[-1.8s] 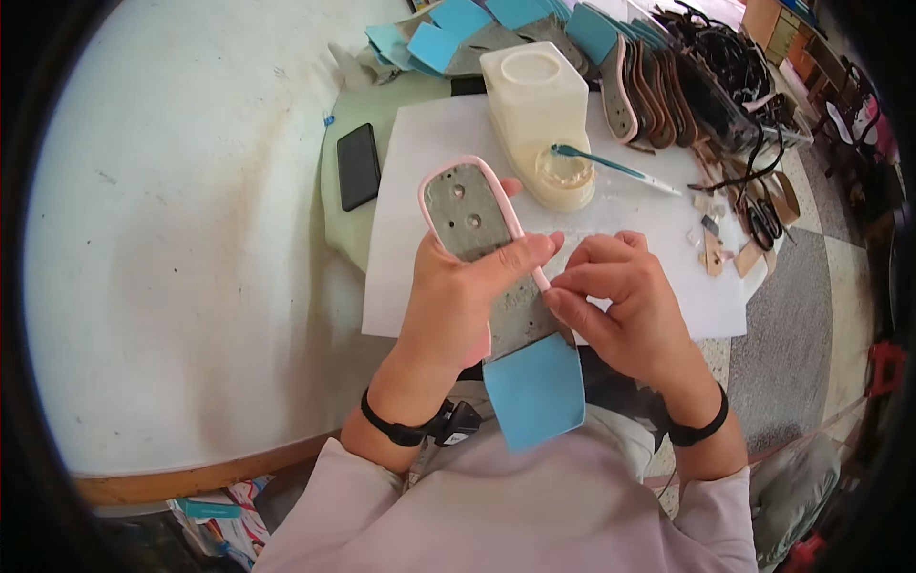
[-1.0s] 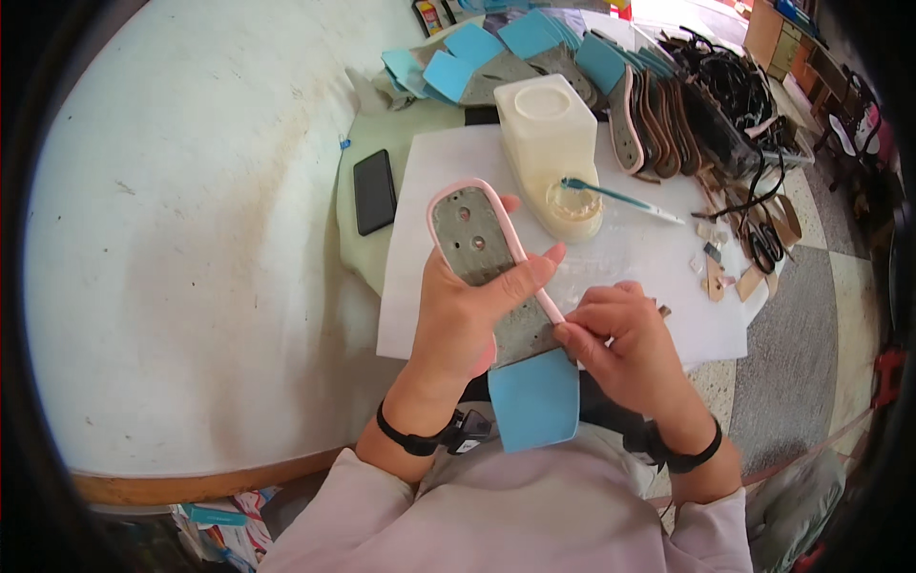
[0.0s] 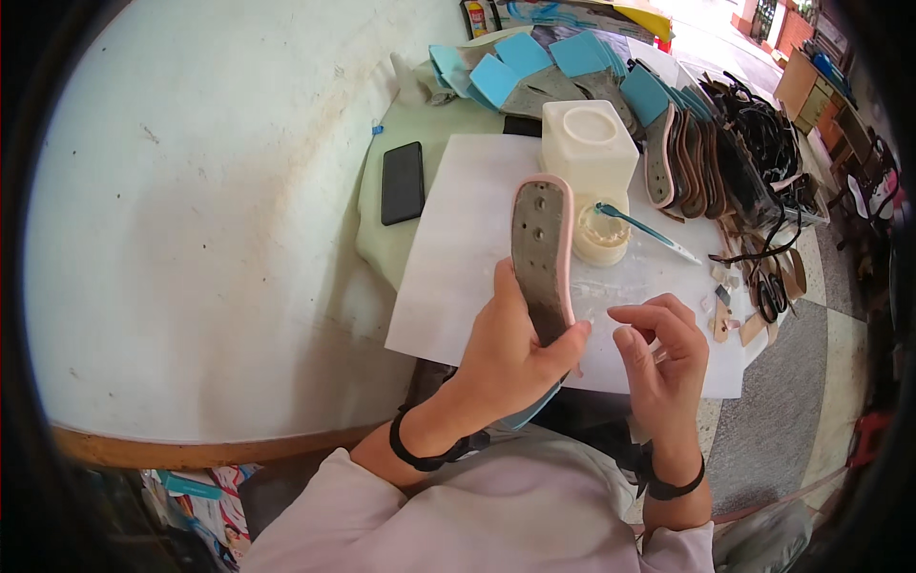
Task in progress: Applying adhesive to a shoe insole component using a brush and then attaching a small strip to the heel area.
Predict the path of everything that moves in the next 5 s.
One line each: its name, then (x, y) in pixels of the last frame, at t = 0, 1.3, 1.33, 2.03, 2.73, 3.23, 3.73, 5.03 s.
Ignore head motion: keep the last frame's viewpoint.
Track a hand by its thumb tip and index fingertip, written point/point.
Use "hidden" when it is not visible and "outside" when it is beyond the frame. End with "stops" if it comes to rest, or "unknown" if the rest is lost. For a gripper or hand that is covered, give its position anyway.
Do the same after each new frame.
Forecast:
grey insole with blue toe pad and pink edging: (547, 304) (584, 327) (586, 327) (582, 356) (581, 375) (594, 260) (566, 267) (617, 304)
left hand: (587, 328)/(541, 274) (589, 351)/(562, 283) (591, 352)/(563, 283) (561, 381)/(587, 310) (550, 368)/(588, 325) (549, 407)/(544, 352) (559, 310)/(569, 321) (594, 343)/(585, 341)
right hand: (603, 342)/(615, 323) (629, 287)/(625, 314) (633, 284)/(629, 314) (654, 293)/(642, 308) (608, 355)/(622, 362) (663, 299)/(660, 307) (613, 317)/(611, 322) (651, 286)/(645, 313)

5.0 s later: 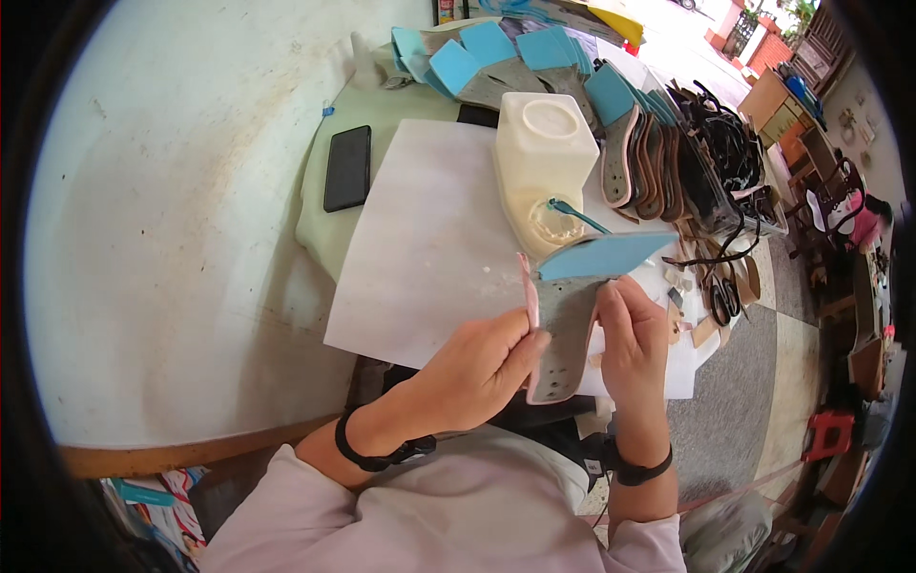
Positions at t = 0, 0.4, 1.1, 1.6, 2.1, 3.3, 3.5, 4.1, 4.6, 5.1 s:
grey insole with blue toe pad and pink edging: (568, 304) (580, 305) (582, 316) (575, 317) (560, 307) (578, 297) (581, 294) (603, 280) (577, 270) (572, 266)
left hand: (543, 343)/(533, 341) (533, 288)/(542, 256) (532, 298)/(533, 287) (537, 298)/(532, 282) (518, 279)/(514, 268) (542, 335)/(544, 257) (548, 339)/(548, 258) (584, 379)/(584, 299) (567, 359)/(558, 274) (559, 371)/(555, 295)
right hand: (605, 288)/(597, 314) (615, 287)/(609, 321) (604, 301)/(595, 325) (600, 303)/(586, 317) (591, 302)/(581, 310) (613, 287)/(591, 281) (621, 283)/(598, 277) (641, 275)/(614, 288) (580, 307)/(573, 332) (611, 267)/(591, 295)

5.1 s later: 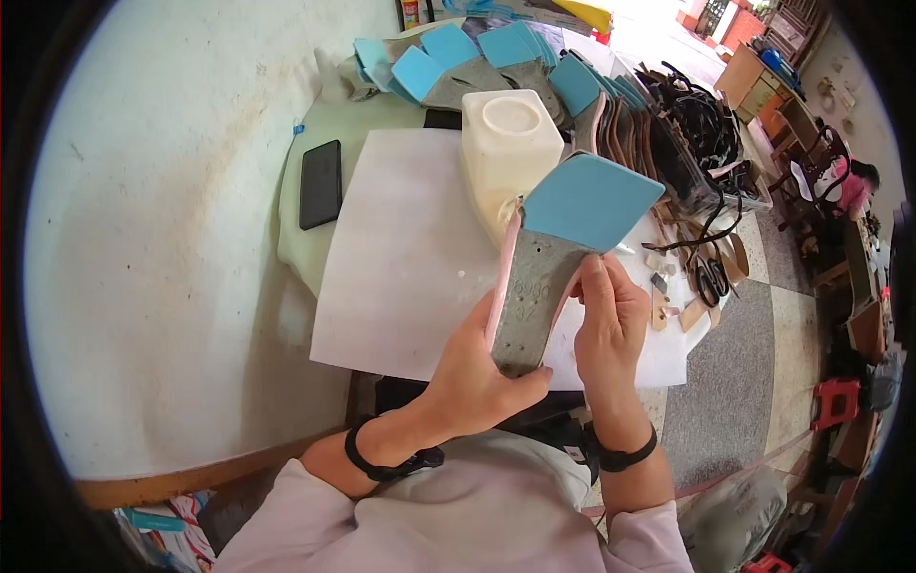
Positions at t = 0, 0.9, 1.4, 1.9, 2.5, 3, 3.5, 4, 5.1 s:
grey insole with blue toe pad and pink edging: (545, 262) (539, 248) (522, 240) (433, 213) (414, 207) (400, 217) (377, 240) (370, 233) (533, 299)
left hand: (541, 369)/(531, 292) (543, 337)/(540, 286) (507, 270)/(540, 281) (431, 243)/(487, 228) (418, 244)/(472, 239) (403, 244)/(450, 245) (382, 272)/(421, 288) (404, 292)/(421, 288) (490, 295)/(512, 268)
right hand: (585, 260)/(567, 289) (549, 290)/(543, 316) (519, 314)/(523, 326) (502, 328)/(500, 310) (501, 323)/(492, 303) (480, 339)/(481, 331) (452, 364)/(453, 356) (450, 357)/(454, 353) (609, 240)/(588, 234)

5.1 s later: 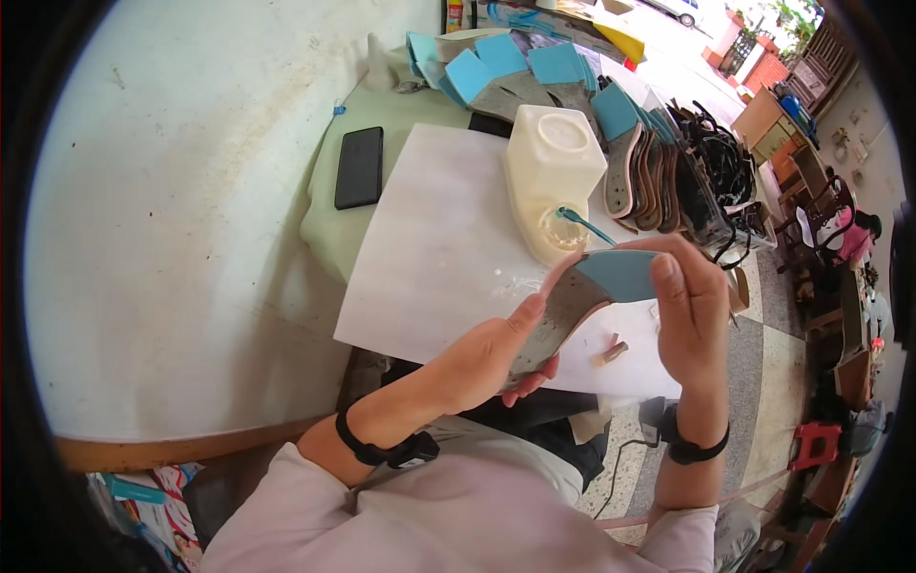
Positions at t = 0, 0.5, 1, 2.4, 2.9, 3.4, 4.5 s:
grey insole with blue toe pad and pink edging: (571, 301) (586, 307) (568, 285) (564, 279) (572, 285) (556, 257) (490, 253)
left hand: (533, 293)/(545, 273) (549, 300)/(569, 374) (519, 274)/(577, 345) (521, 271)/(574, 324) (524, 283)/(569, 301) (505, 258)/(567, 279) (449, 265)/(515, 262)
right hand: (648, 255)/(628, 248) (648, 288)/(650, 273) (591, 310)/(575, 323) (582, 293)/(571, 333) (594, 291)/(576, 332) (558, 318)/(537, 330) (499, 344)/(512, 342)

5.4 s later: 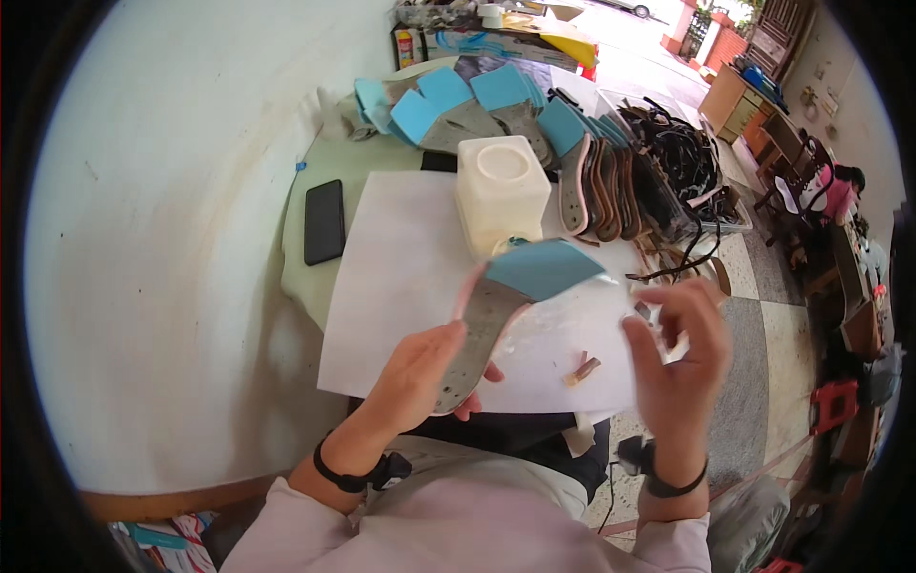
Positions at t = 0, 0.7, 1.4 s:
grey insole with blue toe pad and pink edging: (490, 311) (522, 290) (588, 127)
left hand: (451, 317)/(492, 348) (474, 299)/(530, 312) (454, 328)/(452, 310)
right hand: (612, 328)/(633, 302) (532, 358)/(538, 332) (594, 141)/(612, 149)

